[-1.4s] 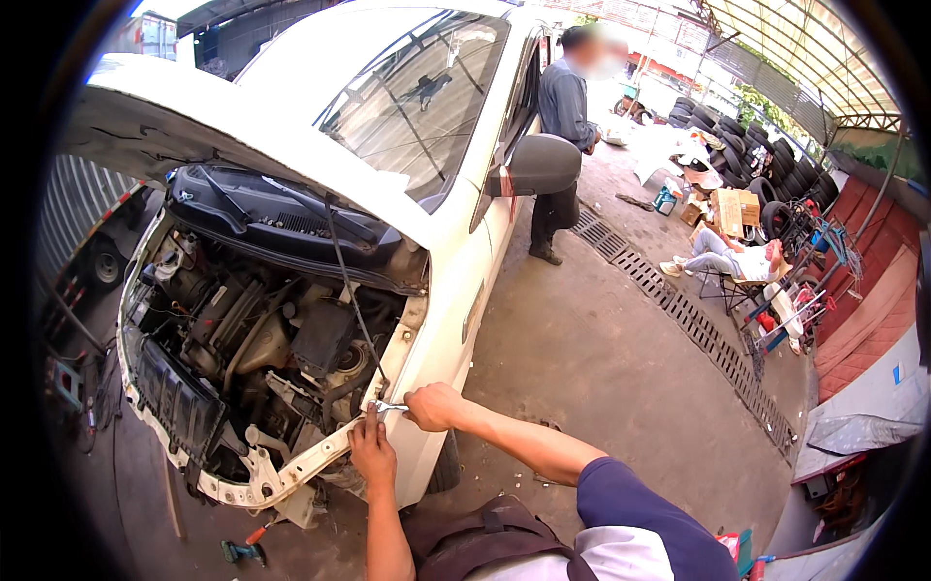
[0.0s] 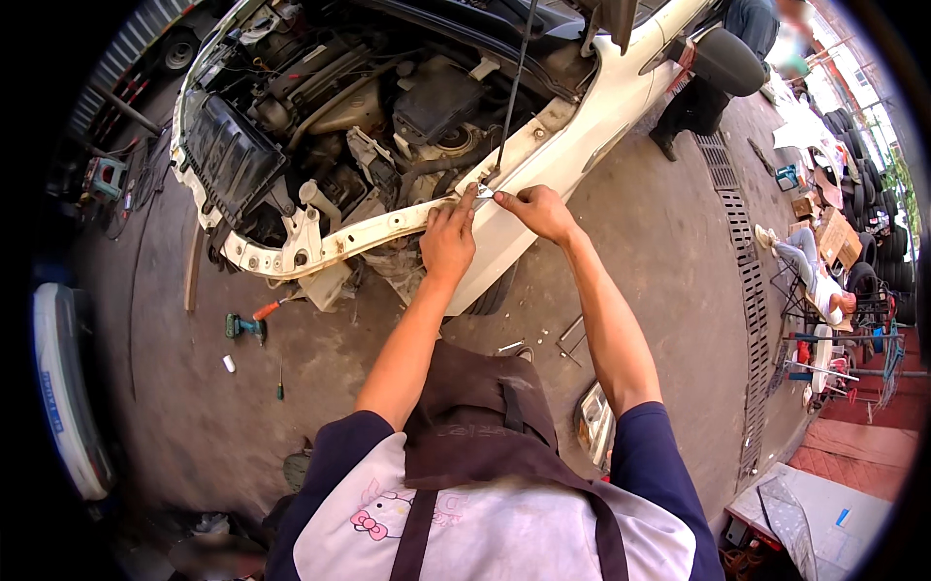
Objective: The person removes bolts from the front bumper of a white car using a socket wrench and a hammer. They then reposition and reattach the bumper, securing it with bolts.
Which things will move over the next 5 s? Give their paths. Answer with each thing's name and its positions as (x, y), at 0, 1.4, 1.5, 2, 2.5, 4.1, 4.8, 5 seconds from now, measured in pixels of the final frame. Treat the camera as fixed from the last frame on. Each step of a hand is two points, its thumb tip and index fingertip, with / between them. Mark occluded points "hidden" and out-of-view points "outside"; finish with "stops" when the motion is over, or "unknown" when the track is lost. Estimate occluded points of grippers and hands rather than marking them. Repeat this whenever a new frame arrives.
chrome ratchet wrench with black handle: (496, 195) (496, 203) (489, 206) (488, 196) (491, 194) (480, 202) (553, 154) (558, 141)
left hand: (472, 213)/(476, 185) (475, 211)/(479, 185) (473, 214)/(476, 186) (465, 217)/(472, 190) (465, 208)/(471, 182) (472, 224)/(464, 211) (496, 205)/(488, 189) (502, 202)/(492, 190)
right hand: (495, 197)/(523, 220) (489, 202)/(500, 214) (485, 206)/(499, 217) (484, 202)/(505, 199) (483, 194)/(502, 197) (481, 206)/(497, 203) (547, 157)/(552, 165) (554, 142)/(563, 150)

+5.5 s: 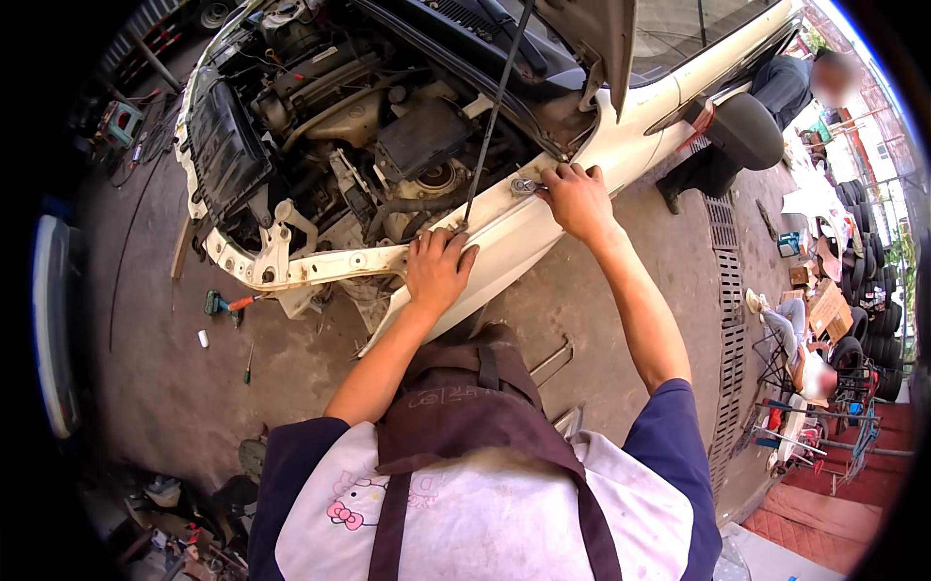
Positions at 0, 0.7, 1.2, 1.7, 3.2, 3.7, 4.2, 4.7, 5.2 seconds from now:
chrome ratchet wrench with black handle: (540, 189) (537, 188) (538, 189) (539, 187) (546, 191) (528, 210) (559, 202) (557, 189) (539, 195)
left hand: (474, 250)/(464, 236) (453, 202)/(456, 192) (505, 244)/(513, 229) (502, 243)/(507, 232) unknown
right hand: (547, 190)/(547, 180) (534, 199)/(536, 180) (538, 200)/(536, 177) (538, 196)/(535, 175) (562, 203)/(542, 181) (522, 211)/(533, 193) (546, 202)/(553, 173) (560, 195)/(577, 181) (536, 195)/(548, 205)

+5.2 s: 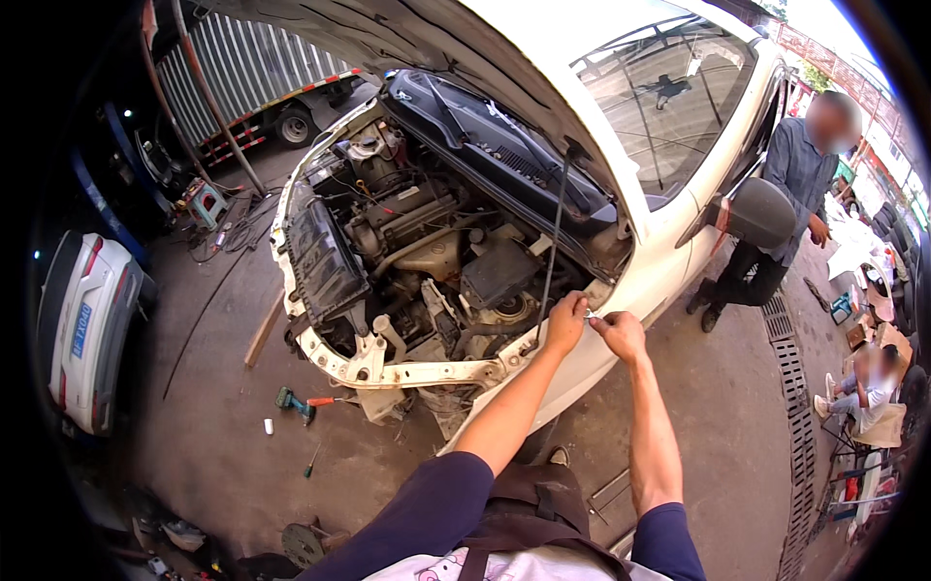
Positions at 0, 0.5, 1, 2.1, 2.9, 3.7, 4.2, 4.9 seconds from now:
chrome ratchet wrench with black handle: (595, 320) (603, 314) (599, 314) (587, 326) (592, 406) (326, 523) (205, 419) (216, 256)
left hand: (584, 299)/(584, 297) (586, 308)/(588, 305) (585, 297)/(587, 296) (570, 303)/(571, 303) (591, 366)/(586, 367) (312, 526)/(316, 518) (195, 417)/(201, 413) (214, 248)/(219, 250)
right hand: (593, 319)/(604, 327) (601, 315)/(613, 311) (594, 318)/(608, 320) (586, 325)/(591, 326) (593, 380)/(585, 402) (324, 523)/(341, 524) (202, 418)/(214, 421) (214, 257)/(219, 265)

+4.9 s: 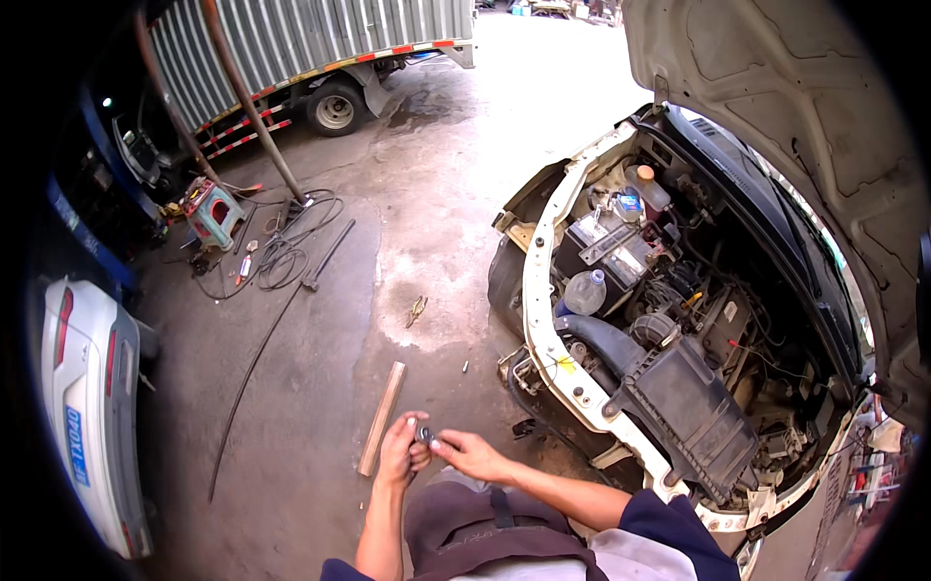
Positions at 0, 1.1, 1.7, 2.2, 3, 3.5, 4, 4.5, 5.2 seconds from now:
chrome ratchet wrench with black handle: (428, 437) (611, 146) (614, 158) (620, 153) (620, 160) (628, 172) (627, 173) (622, 160) (625, 165)
left hand: (410, 418)/(426, 419) (545, 133)/(548, 140) (616, 143)/(617, 143) stops
right hand: (435, 445)/(441, 451) (613, 141)/(610, 153) (611, 154)/(613, 163) (609, 158)/(619, 151) (626, 159)/(632, 163) (644, 169)/(648, 178) (647, 167)/(648, 174) (626, 156)/(631, 162) (618, 171)/(628, 165)

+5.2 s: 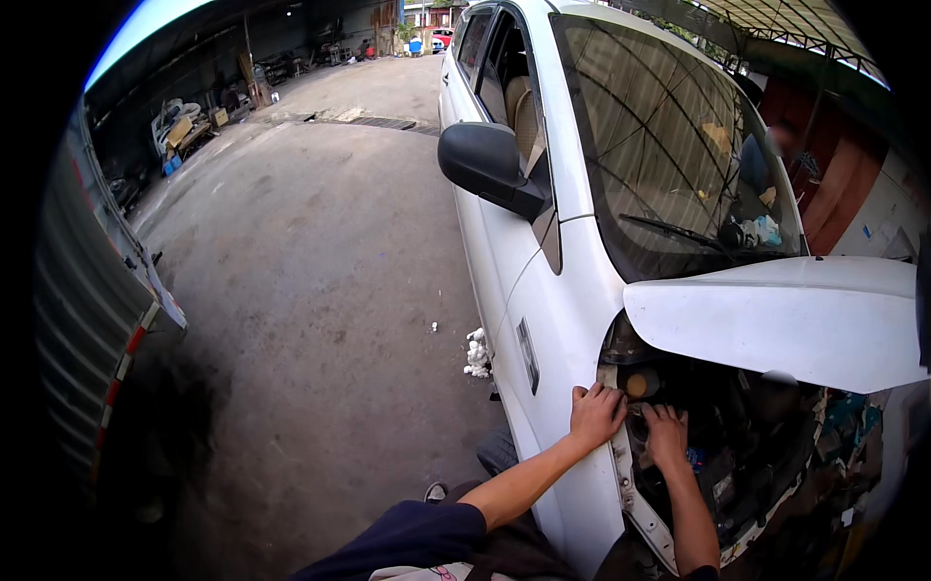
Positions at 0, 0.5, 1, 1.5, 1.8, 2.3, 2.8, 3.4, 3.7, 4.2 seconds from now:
chrome ratchet wrench with black handle: (639, 413) (628, 440) (639, 413) (630, 431) (636, 412) (642, 471) (637, 499) (630, 507) (639, 514) (636, 512)
left hand: (625, 404)/(620, 400) (624, 404)/(620, 403) (626, 402)/(620, 401) (626, 402)/(618, 401) (626, 398)/(619, 398) (622, 401)/(615, 400) (643, 445)/(635, 436) (639, 482)/(631, 477) stops
right hand: (649, 433)/(646, 412) (631, 458)/(632, 442) (649, 424)/(649, 411) (631, 443)/(635, 433) (644, 420)/(642, 410) (641, 476)/(646, 472) (638, 505)/(638, 504) (634, 507)/(635, 506) (658, 544)/(655, 540) (649, 524)/(653, 519)

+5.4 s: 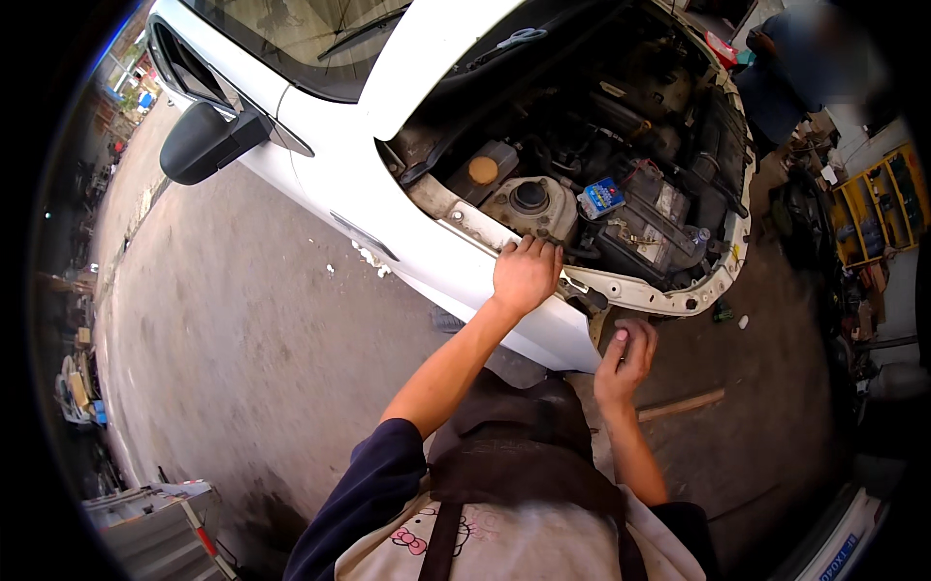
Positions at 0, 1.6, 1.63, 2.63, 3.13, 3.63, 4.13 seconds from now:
chrome ratchet wrench with black handle: (585, 290) (584, 263) (585, 267) (568, 282) (562, 273) (560, 283) (565, 281)
left hand: (560, 251)/(547, 259) (565, 247)/(552, 256) (565, 247)/(552, 256) (557, 256)/(545, 256) (543, 254)/(540, 259) (544, 251)/(535, 256) (533, 262)/(534, 265)
right hand: (622, 328)/(621, 322) (601, 238)/(595, 239) (600, 238)/(595, 239) (585, 269)/(588, 272) (574, 260)/(581, 258) (572, 277)/(576, 285) (580, 254)/(585, 261)

